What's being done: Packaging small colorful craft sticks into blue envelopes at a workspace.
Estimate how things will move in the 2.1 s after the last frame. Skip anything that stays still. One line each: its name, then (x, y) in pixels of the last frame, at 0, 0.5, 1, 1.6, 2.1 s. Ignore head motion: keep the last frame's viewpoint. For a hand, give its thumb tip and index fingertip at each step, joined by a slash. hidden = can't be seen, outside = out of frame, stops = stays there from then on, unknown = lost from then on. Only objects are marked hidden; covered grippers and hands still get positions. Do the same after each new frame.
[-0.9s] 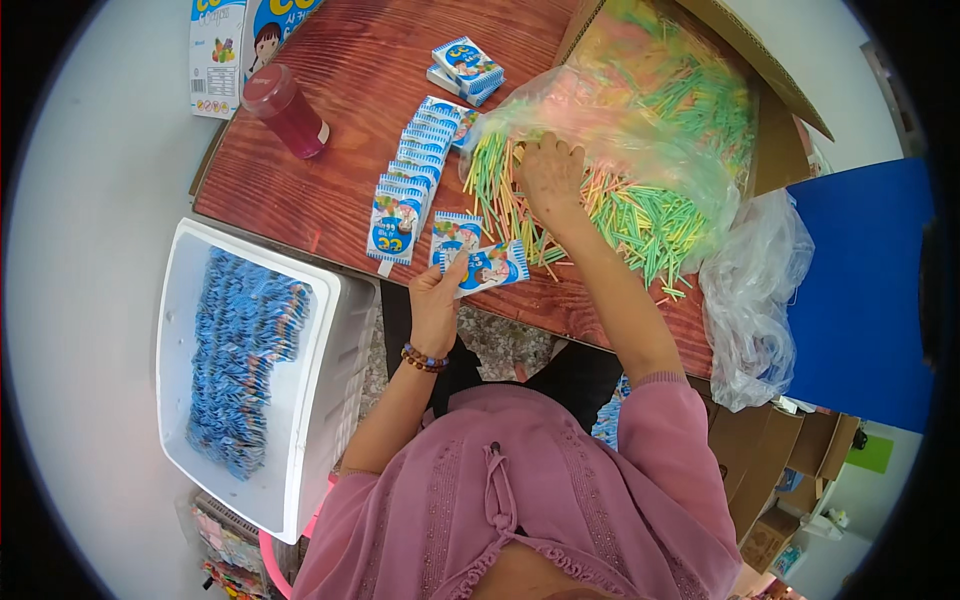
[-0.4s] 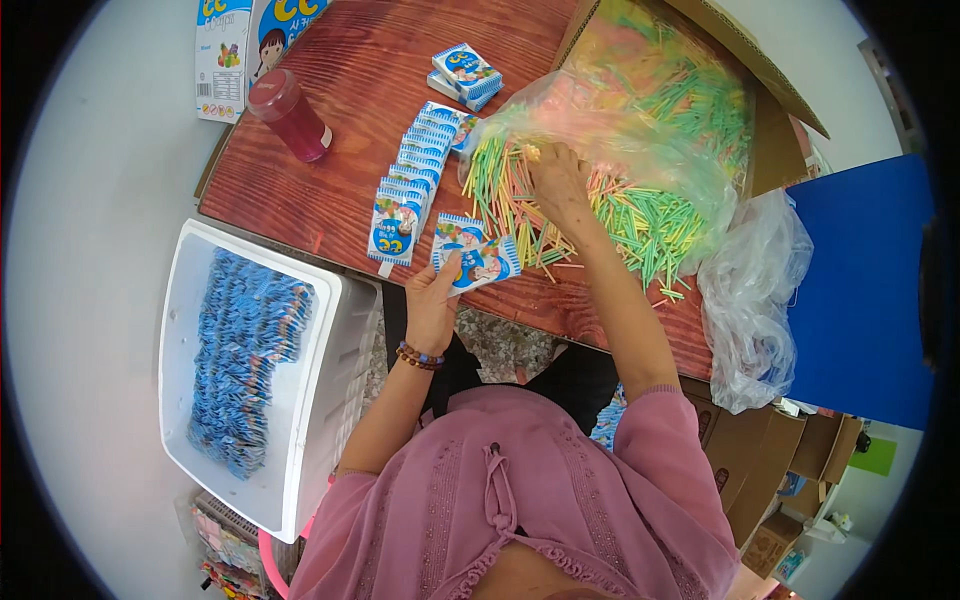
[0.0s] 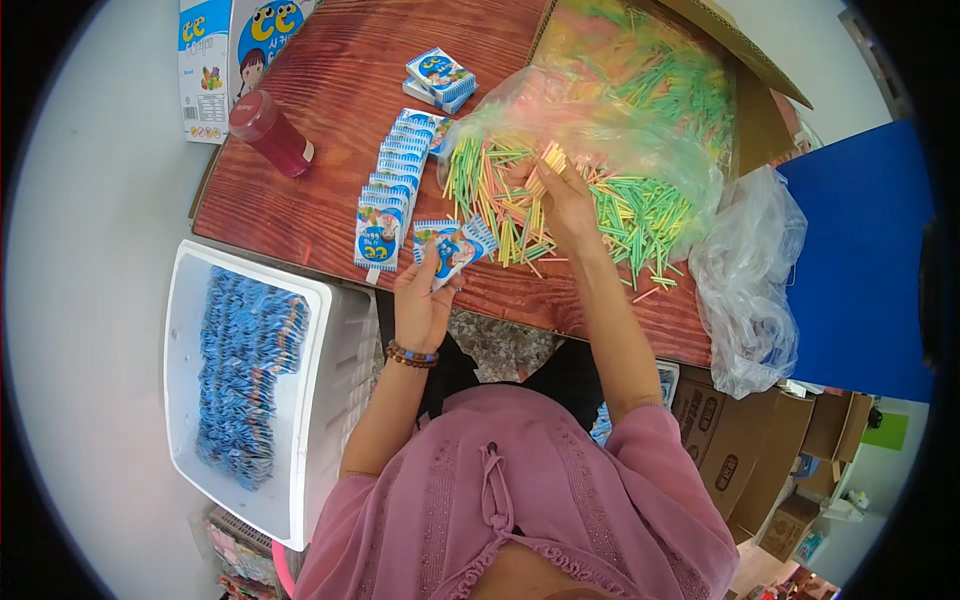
blue printed envelope: (462, 250) (478, 244) (477, 241) (471, 231) (446, 236)
small bunch of yellow and orange sticks: (546, 167) (543, 208) hidden hidden hidden
left hand: (431, 249)/(446, 248) (447, 244)/(464, 243) (445, 240)/(465, 234) (443, 244)/(453, 219) (425, 248)/(434, 239)
right hand: (539, 162)/(523, 162) (543, 196)/(517, 175) (523, 220)/(503, 198) (492, 212)/(478, 217) (462, 232)/(458, 235)

